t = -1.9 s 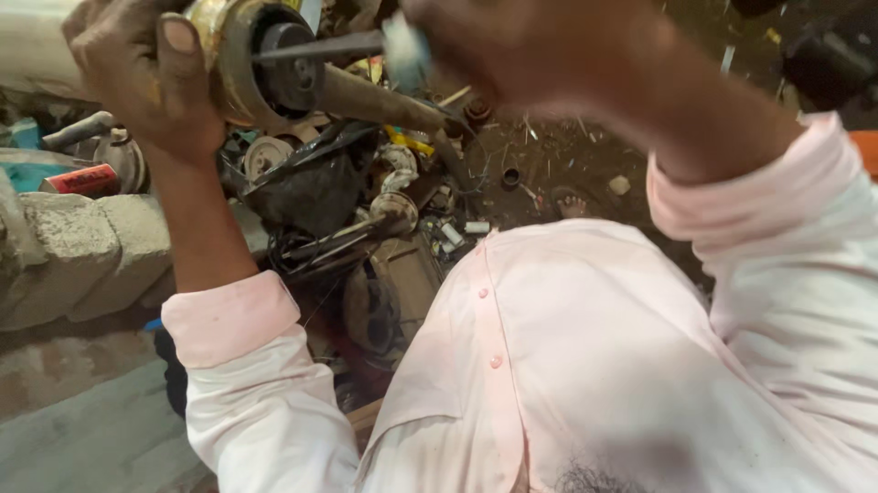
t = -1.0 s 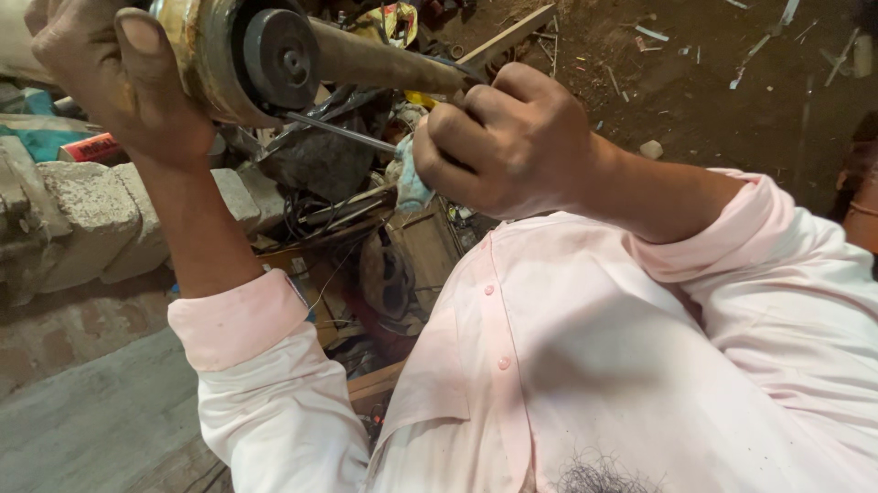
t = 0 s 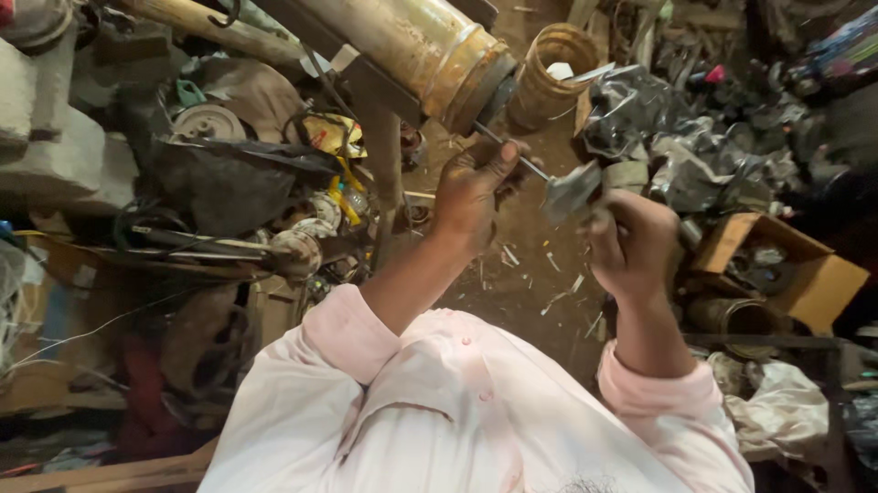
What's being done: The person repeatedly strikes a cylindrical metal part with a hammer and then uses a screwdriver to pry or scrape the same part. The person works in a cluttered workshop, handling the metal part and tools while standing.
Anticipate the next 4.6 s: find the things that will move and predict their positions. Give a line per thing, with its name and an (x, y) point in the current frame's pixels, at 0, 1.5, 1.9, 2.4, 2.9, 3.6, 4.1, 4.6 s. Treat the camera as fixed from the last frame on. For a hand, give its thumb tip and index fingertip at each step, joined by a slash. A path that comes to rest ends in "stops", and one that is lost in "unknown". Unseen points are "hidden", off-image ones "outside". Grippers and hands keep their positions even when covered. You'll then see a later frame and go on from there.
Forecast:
T-handle driver with teal grip: (549, 179) (553, 175) (531, 183) (492, 192) (502, 209) (499, 211) (514, 199) (506, 216)
left hand: (511, 145)/(517, 151) (525, 142)/(528, 140) (490, 132)/(491, 150) (465, 156)/(475, 167) (462, 183)/(463, 208) (469, 177)/(479, 193) (464, 169)/(470, 181) (468, 187)/(479, 197)
right hand: (579, 214)/(585, 208) (595, 207)/(613, 212) (540, 208)/(544, 182) (557, 246)/(576, 216) (552, 231)/(543, 229) (607, 220)/(620, 198) (561, 227)/(571, 221) (534, 241)/(533, 229)

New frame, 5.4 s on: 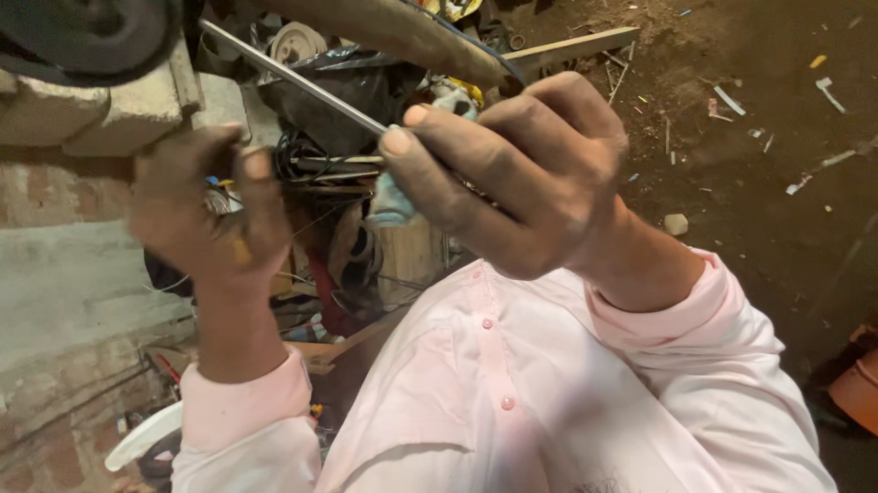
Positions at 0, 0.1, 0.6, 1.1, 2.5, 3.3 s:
T-handle driver with teal grip: (370, 126) (359, 119) (318, 96) (346, 68) outside outside
left hand: (248, 155)/(236, 137) (299, 152)/(281, 128) (226, 99)/(283, 82) (286, 53)/(316, 16) outside outside
right hand: (420, 154)/(392, 139) (413, 145)/(375, 131) (375, 130)/(328, 107) (346, 119)/(386, 40) (428, 35)/outside outside

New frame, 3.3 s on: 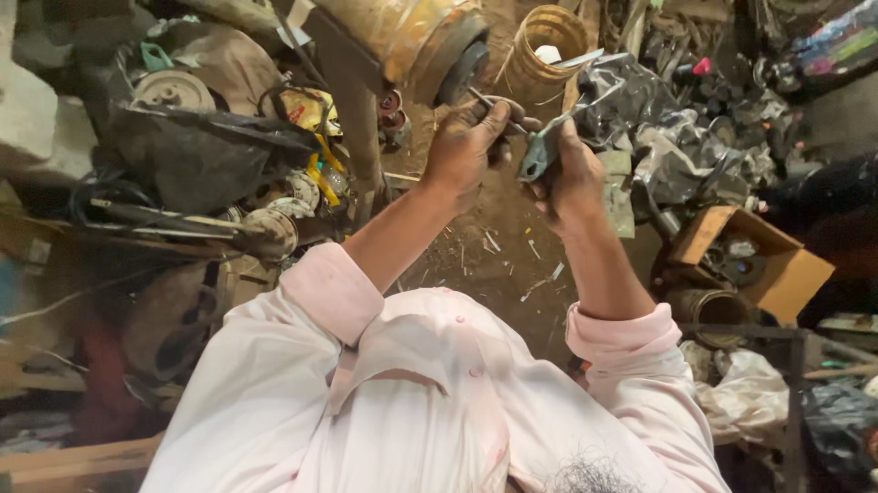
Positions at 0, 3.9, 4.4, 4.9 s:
T-handle driver with teal grip: (532, 137) (540, 159) (520, 165) (507, 193)
cylindrical metal motor with yellowed casing: (405, 34) hidden hidden (436, 51)
right hand: (546, 135)/(530, 129) (540, 199)/(588, 141) (523, 173)/(526, 165) (508, 211)/(527, 194)

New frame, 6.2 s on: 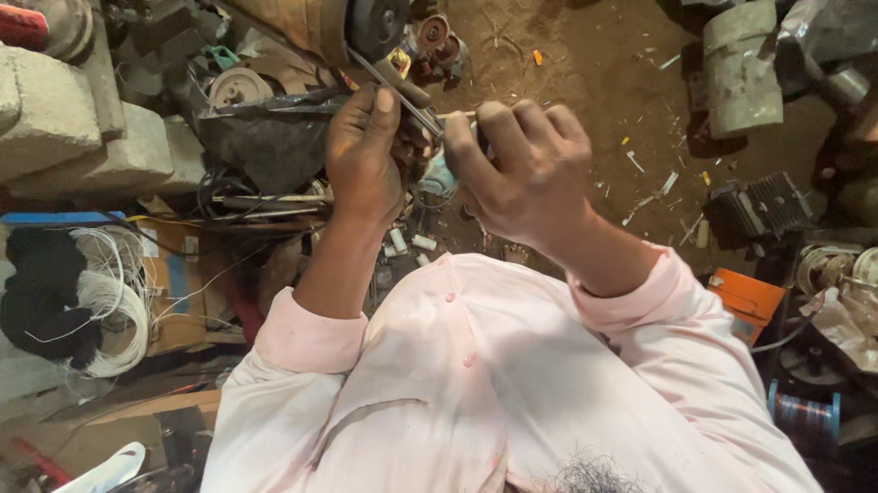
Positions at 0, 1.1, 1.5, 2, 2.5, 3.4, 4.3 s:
T-handle driver with teal grip: (432, 134) (407, 160) (414, 151) (414, 171) (415, 151) (477, 91) (515, 65)
left hand: (380, 94)/(414, 102) (368, 147)/(404, 163) (372, 140)/(410, 152) (363, 139)/(390, 148) (372, 121)/(401, 131) (435, 44)/(459, 58) (454, 15)/(479, 35)
right hand: (460, 152)/(458, 118) (451, 158)/(456, 147) (451, 148)/(467, 130) (462, 221)/(491, 156) (455, 173)/(471, 144) (482, 162)/(525, 94) (502, 119)/(560, 73)

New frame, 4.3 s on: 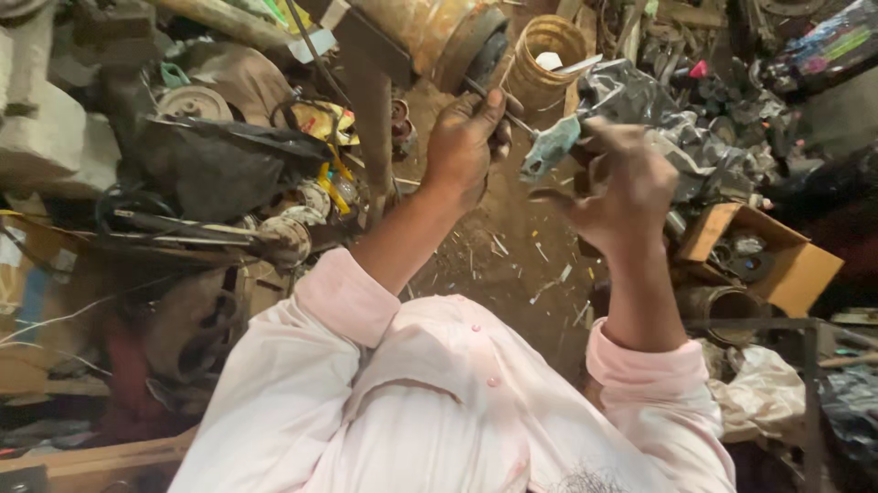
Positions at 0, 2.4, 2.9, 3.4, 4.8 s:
T-handle driver with teal grip: (535, 137) (524, 144) (567, 176) (554, 123) hidden
cylindrical metal motor with yellowed casing: (425, 30) hidden hidden outside outside
right hand: (556, 162)/(582, 145) (517, 168)/(520, 166) (621, 128)/(579, 162) (554, 148)/(580, 77) (595, 158)/(612, 138)

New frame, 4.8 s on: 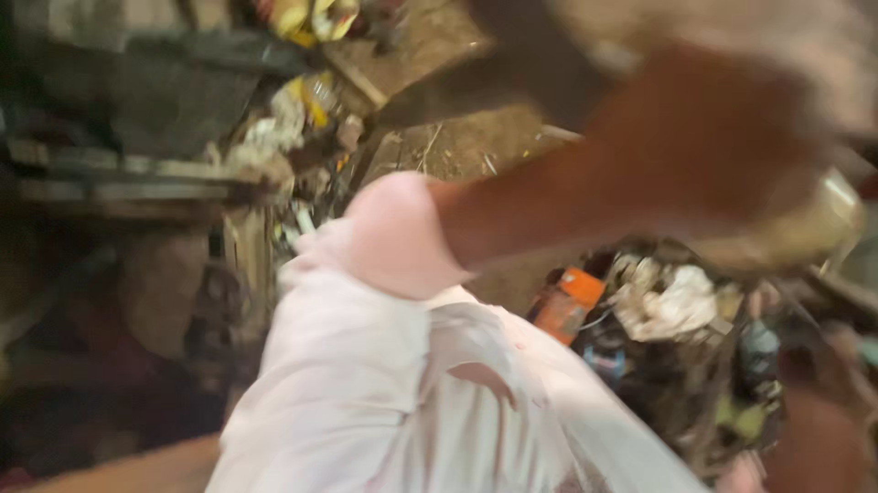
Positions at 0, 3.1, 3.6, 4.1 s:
T-handle driver with teal grip: hidden (758, 238) (780, 233) (783, 237)
cylindrical metal motor with yellowed casing: (741, 151) hidden (708, 100) hidden
right hand: (796, 310)/(819, 289) (772, 254)/(744, 214) (755, 264)/(801, 239) (786, 258)/(814, 223)

